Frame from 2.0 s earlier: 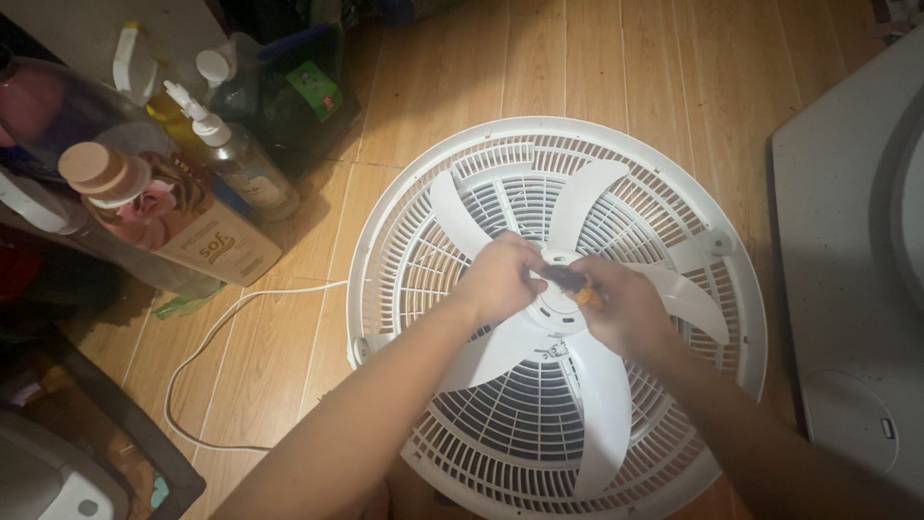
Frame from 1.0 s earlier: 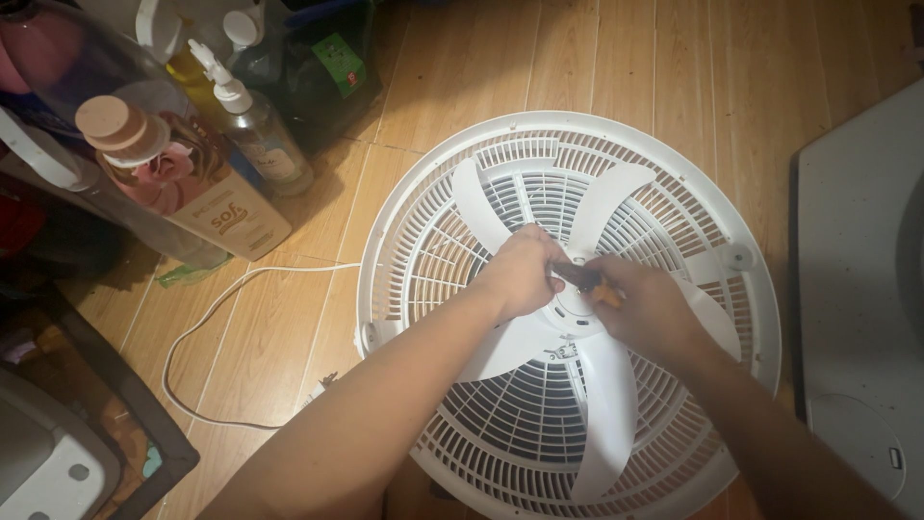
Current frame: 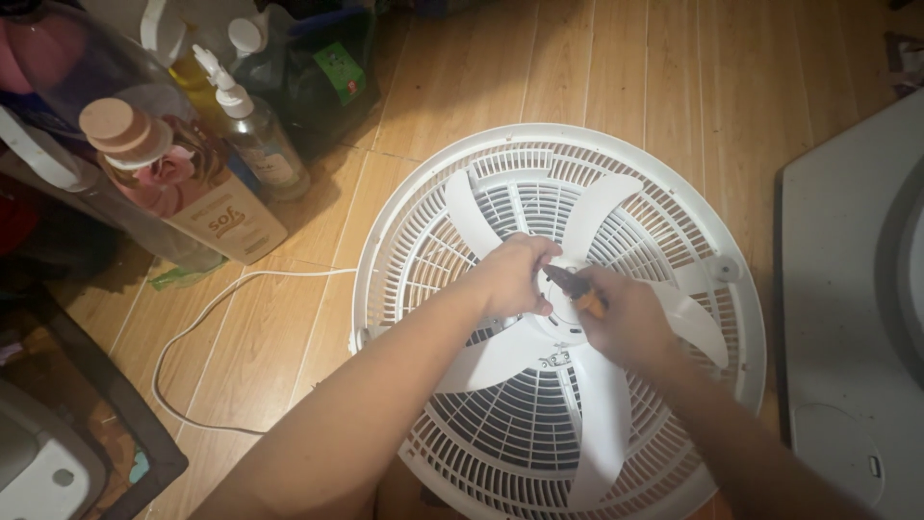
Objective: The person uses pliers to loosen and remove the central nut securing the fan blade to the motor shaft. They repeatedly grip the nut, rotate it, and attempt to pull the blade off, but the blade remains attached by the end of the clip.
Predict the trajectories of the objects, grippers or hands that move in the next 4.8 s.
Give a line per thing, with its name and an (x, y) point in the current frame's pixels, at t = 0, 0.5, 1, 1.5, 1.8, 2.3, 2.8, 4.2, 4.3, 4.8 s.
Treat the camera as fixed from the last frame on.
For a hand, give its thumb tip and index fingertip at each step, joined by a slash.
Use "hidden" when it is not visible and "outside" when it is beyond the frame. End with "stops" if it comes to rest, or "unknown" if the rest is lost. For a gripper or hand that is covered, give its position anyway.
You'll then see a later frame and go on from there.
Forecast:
orange and black pliers: (589, 300) (605, 294) (597, 297) (598, 297) (587, 290) (622, 291) (606, 336) (599, 334) (597, 334) (590, 335)
left hand: (546, 313)/(556, 250) (546, 315)/(556, 251) (545, 316)/(555, 255) (545, 316)/(557, 253) (544, 315)/(555, 252) (546, 314)/(558, 256) (618, 360)/(614, 362) (580, 354)/(578, 349) (578, 356)/(578, 355) (566, 305)/(561, 288)
right hand: (576, 305)/(572, 281) (570, 306)/(587, 272) (572, 302)/(577, 280) (573, 304)/(578, 284) (566, 305)/(583, 284) (612, 336)/(602, 286) (630, 326)/(606, 329) (577, 379)/(619, 316) (580, 377)/(617, 313) (576, 371)/(604, 336)

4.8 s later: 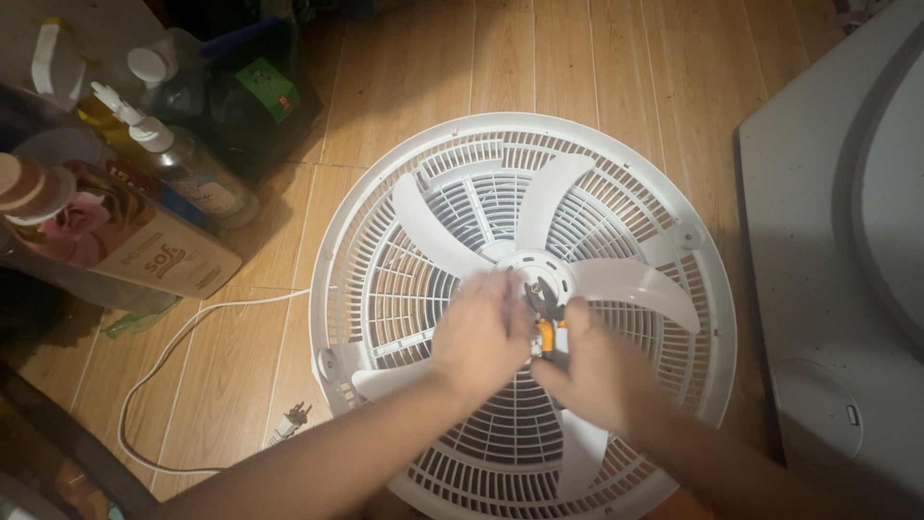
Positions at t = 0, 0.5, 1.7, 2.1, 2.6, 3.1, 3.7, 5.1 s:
orange and black pliers: (550, 329) (530, 320) (546, 334) (546, 335) (548, 343) (548, 336) (551, 336) (656, 395)
small metal nut: hidden hidden (534, 294) (535, 296) (534, 297) (535, 295) (539, 295) (546, 274)
left hand: (518, 304)/(514, 286) (509, 320)/(507, 272) (508, 299)/(512, 255) (506, 298)/(510, 256) (506, 298)/(512, 257) (507, 298)/(512, 256) (507, 298)/(513, 257) (562, 283)/(553, 279)
right hand: (540, 368)/(565, 328) (500, 332)/(542, 322) (513, 364)/(562, 325) (520, 354)/(562, 328) (517, 379)/(568, 340) (523, 371)/(571, 323) (526, 364)/(573, 321) (641, 366)/(653, 388)

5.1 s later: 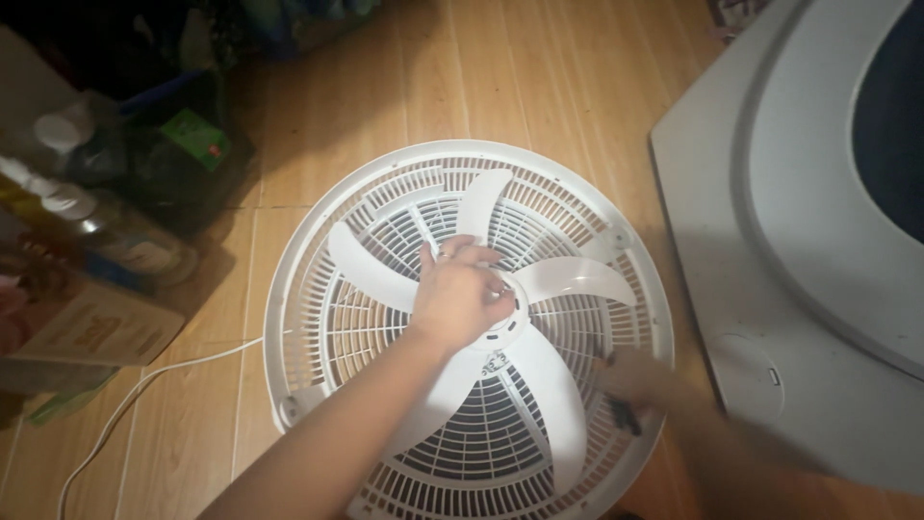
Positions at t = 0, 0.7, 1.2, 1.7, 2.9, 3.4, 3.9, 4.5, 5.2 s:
orange and black pliers: (615, 393) (575, 392) stops
white five-blade fan propeller: (491, 306) (485, 315) (480, 314) (471, 321) (477, 317) (477, 314) (467, 316) (472, 318) (472, 325)
small metal nut: (494, 295) (490, 282) (487, 309) (483, 308) stops
left hand: (508, 303)/(500, 299) (486, 286)/(491, 298) (390, 311)/(406, 302) (434, 372)/(435, 367) (429, 365)/(432, 335) (438, 363)/(438, 341) (434, 334)/(427, 320) (434, 351)/(432, 342) (443, 343)/(441, 342)
right hand: (597, 368)/(611, 387) (499, 300)/(492, 280) (490, 314)/(486, 305) (484, 314)/(483, 308) (492, 316)/(492, 315) (487, 314)/(487, 310) stops

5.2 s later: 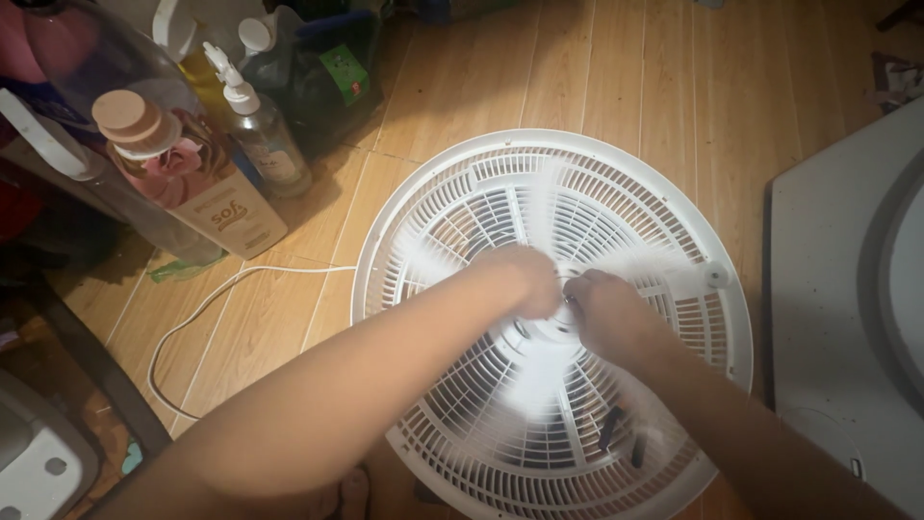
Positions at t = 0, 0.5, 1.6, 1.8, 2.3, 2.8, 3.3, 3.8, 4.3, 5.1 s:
left hand: (530, 313)/(523, 313) (518, 305)/(515, 299) (522, 302)/(520, 291) (528, 328)/(522, 263) (525, 329)/(523, 280) (504, 307)/(505, 296) (502, 304)/(505, 298) (496, 314)/(502, 300) (499, 315)/(503, 297) (496, 332)/(499, 305)

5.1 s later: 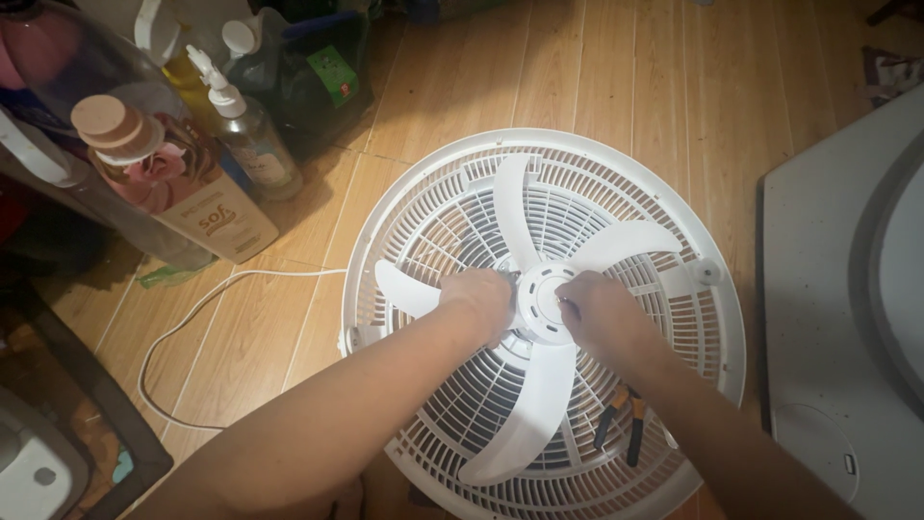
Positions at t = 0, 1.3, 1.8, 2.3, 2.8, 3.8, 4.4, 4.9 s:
left hand: (491, 336)/(494, 308) (556, 453)/(554, 431) (524, 407)/(529, 386) (529, 371)/(529, 350) (524, 364)/(532, 332) (577, 445)/(560, 409) (578, 455)/(566, 419) (519, 398)/(528, 325)

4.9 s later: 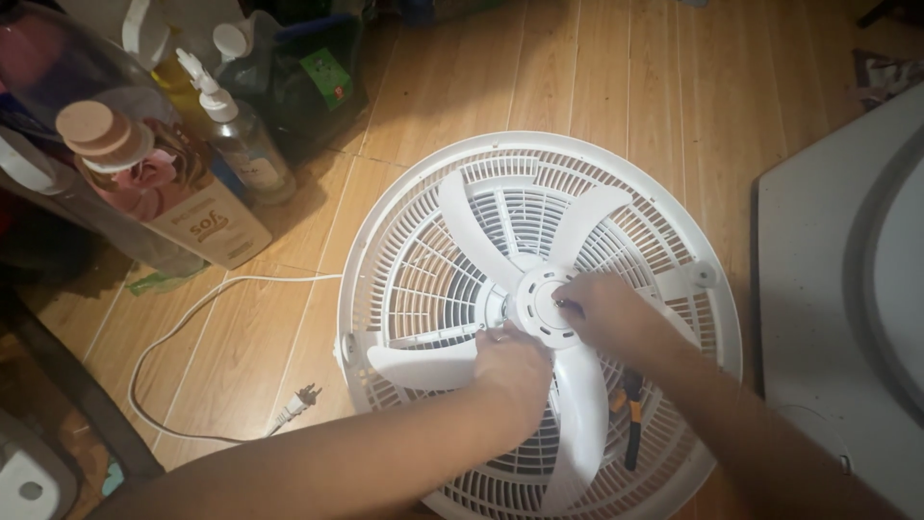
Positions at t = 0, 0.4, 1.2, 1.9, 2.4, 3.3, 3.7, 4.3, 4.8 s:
orange and black pliers: (627, 406) (627, 406) (627, 406) (627, 406) (627, 406) (695, 393) (654, 317) (707, 300) (640, 315)
white five-blade fan propeller: (550, 306) (547, 306) (552, 309) (549, 306) (554, 302) (579, 305) stops
small metal nut: (559, 302) (557, 303) (559, 306) (556, 304) (560, 300) (577, 301) stops
left hand: (516, 410)/(524, 335) (500, 433)/(528, 343) (514, 406)/(530, 338) (513, 394)/(525, 343) (518, 384)/(523, 347) (575, 306)/(575, 296) (570, 309)/(571, 297) (570, 285)/(582, 256) (572, 287)/(574, 270)
right hand: (560, 311)/(556, 299) (553, 311)/(565, 310) (569, 311)/(564, 289) (554, 310)/(558, 300) (562, 311)/(561, 283) (660, 412)/(673, 410) (640, 334)/(621, 330) (685, 351)/(632, 300) (615, 339)/(601, 333)

